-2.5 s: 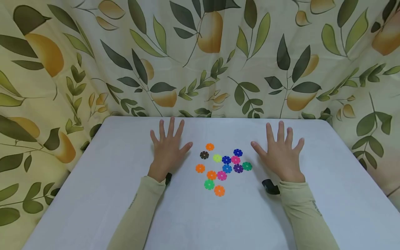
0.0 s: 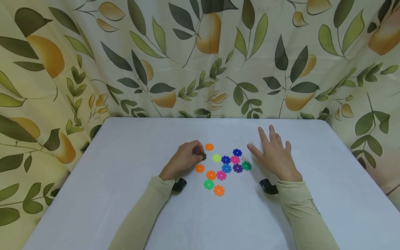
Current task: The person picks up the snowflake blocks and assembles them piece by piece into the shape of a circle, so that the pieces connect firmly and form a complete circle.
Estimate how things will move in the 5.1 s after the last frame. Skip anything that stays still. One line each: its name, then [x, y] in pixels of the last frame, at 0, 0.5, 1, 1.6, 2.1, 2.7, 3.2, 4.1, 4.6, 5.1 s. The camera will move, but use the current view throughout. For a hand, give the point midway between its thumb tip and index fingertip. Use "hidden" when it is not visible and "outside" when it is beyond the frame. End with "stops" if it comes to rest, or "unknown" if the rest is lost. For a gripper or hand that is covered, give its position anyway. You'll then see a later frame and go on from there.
brown snowflake block: [202, 156] [202, 149] [201, 142] [201, 141] [200, 142] [202, 145] [207, 148] [214, 153] stops
dark blue snowflake block: [238, 152] [238, 152] [238, 152] [236, 152] [242, 153] [244, 148] [230, 149] [220, 152] stops
left hand: [210, 155] [208, 148] [206, 141] [206, 140] [205, 141] [208, 145] [213, 149] [220, 154] stops
right hand: [261, 139] [259, 140] [250, 145] [242, 152] [248, 153] [252, 147] [239, 148] [229, 150] stops

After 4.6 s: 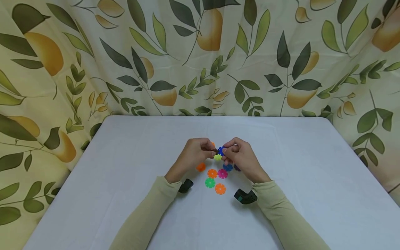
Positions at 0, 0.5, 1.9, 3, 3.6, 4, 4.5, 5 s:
brown snowflake block: [216, 151] [216, 150] [198, 141] [198, 145] [202, 150] [207, 152] hidden hidden
dark blue snowflake block: [221, 151] [220, 149] [202, 136] [201, 141] [206, 147] [210, 147] [214, 150] [215, 151]
orange snowflake block: [201, 167] [201, 167] [201, 167] [216, 163] [236, 145] [230, 146] [224, 148] [223, 150]
left hand: [222, 153] [223, 151] [207, 136] [207, 139] [213, 145] [217, 146] [221, 150] [222, 150]
right hand: [230, 149] [230, 147] [218, 155] [222, 162] [242, 149] [236, 149] [230, 152] [229, 153]

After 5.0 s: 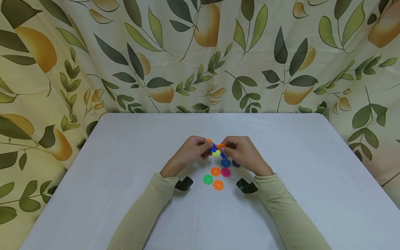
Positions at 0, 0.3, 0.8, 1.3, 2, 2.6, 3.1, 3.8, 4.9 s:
dark blue snowflake block: [213, 148] [213, 148] [212, 146] [208, 145] [204, 146] [205, 146] [205, 149] [209, 153] [211, 156]
orange snowflake block: [221, 147] [219, 147] [219, 143] [213, 141] [209, 142] [209, 142] [209, 144] [214, 148] [216, 152]
light blue snowflake block: [226, 163] [226, 163] [226, 163] [226, 163] [225, 161] [233, 156] [240, 152] [231, 149] [223, 152]
left hand: [220, 147] [220, 147] [219, 143] [214, 140] [213, 140] [213, 142] [214, 145] [219, 148] [222, 151]
right hand: [227, 150] [226, 150] [224, 147] [227, 146] [229, 162] [238, 158] [245, 150] [237, 147] [228, 149]

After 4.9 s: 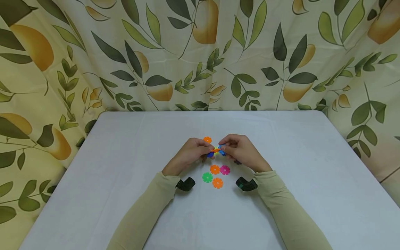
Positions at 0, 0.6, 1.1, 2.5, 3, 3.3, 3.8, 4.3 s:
brown snowflake block: hidden [208, 162] [208, 163] [199, 160] [199, 161] [199, 162] [200, 163] [203, 166]
dark blue snowflake block: [211, 154] [210, 154] [208, 155] [197, 152] [198, 154] [198, 154] [199, 155] [202, 158]
orange snowflake block: [215, 150] [216, 148] [211, 149] [201, 145] [201, 146] [202, 147] [204, 148] [207, 151]
light blue snowflake block: [222, 150] [221, 146] [216, 143] [204, 140] [205, 141] [206, 143] [208, 144] [211, 147]
yellow snowflake block: [215, 151] [215, 151] [215, 151] [215, 151] [217, 155] [220, 156] [224, 147] [220, 146]
left hand: [221, 149] [224, 148] [221, 145] [210, 140] [211, 142] [212, 142] [214, 145] [218, 148]
right hand: [228, 147] [227, 144] [228, 144] [221, 153] [223, 155] [227, 157] [230, 151] [227, 151]

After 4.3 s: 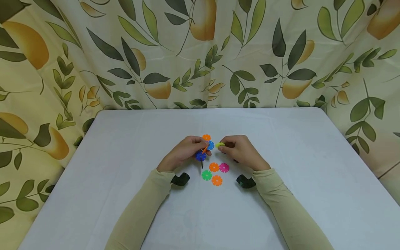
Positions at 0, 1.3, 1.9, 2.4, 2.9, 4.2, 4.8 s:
brown snowflake block: [202, 165] [205, 164] [202, 159] [200, 164] [200, 167] [198, 172] [198, 172]
dark blue snowflake block: [201, 156] [203, 155] [197, 152] [196, 157] [197, 160] [197, 163] [197, 164]
orange snowflake block: [206, 149] [206, 148] [199, 144] [198, 149] [198, 153] [200, 158] [199, 158]
light blue snowflake block: [210, 145] [211, 144] [203, 139] [202, 144] [202, 149] stops
yellow snowflake block: [219, 144] [217, 142] [207, 135] [205, 140] hidden [211, 149] [210, 147]
orange snowflake block: [214, 167] [214, 167] [214, 167] [215, 166] [219, 158] [218, 148] [216, 148]
left hand: [217, 146] [217, 144] [210, 136] [210, 140] [212, 143] [219, 150] [219, 150]
right hand: [226, 149] [223, 145] [220, 159] [222, 168] [225, 159] [225, 147] [222, 146]

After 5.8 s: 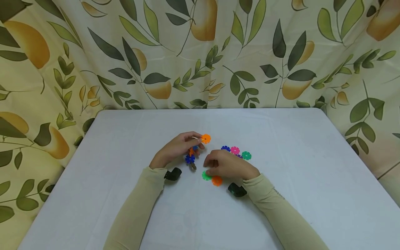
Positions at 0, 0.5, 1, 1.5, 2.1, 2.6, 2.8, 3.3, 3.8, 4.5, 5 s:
brown snowflake block: [193, 167] [197, 171] [194, 174] [195, 175] [201, 179] [203, 179] [209, 182] [207, 178] stops
dark blue snowflake block: [190, 159] [193, 164] [190, 167] [191, 168] [197, 171] [199, 171] [203, 177] [201, 173] stops
orange snowflake block: [191, 152] [194, 156] [191, 159] [192, 160] [198, 163] [199, 164] [201, 169] [198, 166] stops
light blue snowflake block: [195, 148] [196, 150] [194, 153] [195, 155] [199, 158] [200, 158] [200, 162] [196, 159] stops
yellow snowflake block: [203, 146] [200, 146] [198, 148] [200, 149] [204, 151] [204, 151] [204, 155] [199, 153] stops
orange snowflake block: [206, 139] [206, 141] [204, 145] [206, 146] [210, 148] [210, 149] [209, 152] [204, 149] stops
light green snowflake block: [206, 176] [210, 172] [218, 159] [218, 148] [216, 148] [216, 148] [215, 148] [209, 145] stops
magenta snowflake block: [226, 168] [226, 168] [226, 168] [226, 168] [226, 168] [226, 168] [226, 168] [226, 168] [227, 166] [231, 154] [231, 150]
left hand: [210, 140] [209, 142] [210, 144] [212, 146] [216, 148] [218, 148] [219, 147] [213, 143] stops
right hand: [213, 171] [218, 172] [226, 161] [226, 152] [223, 151] [222, 151] [221, 150] [224, 159] [230, 165] [235, 159] [237, 148]

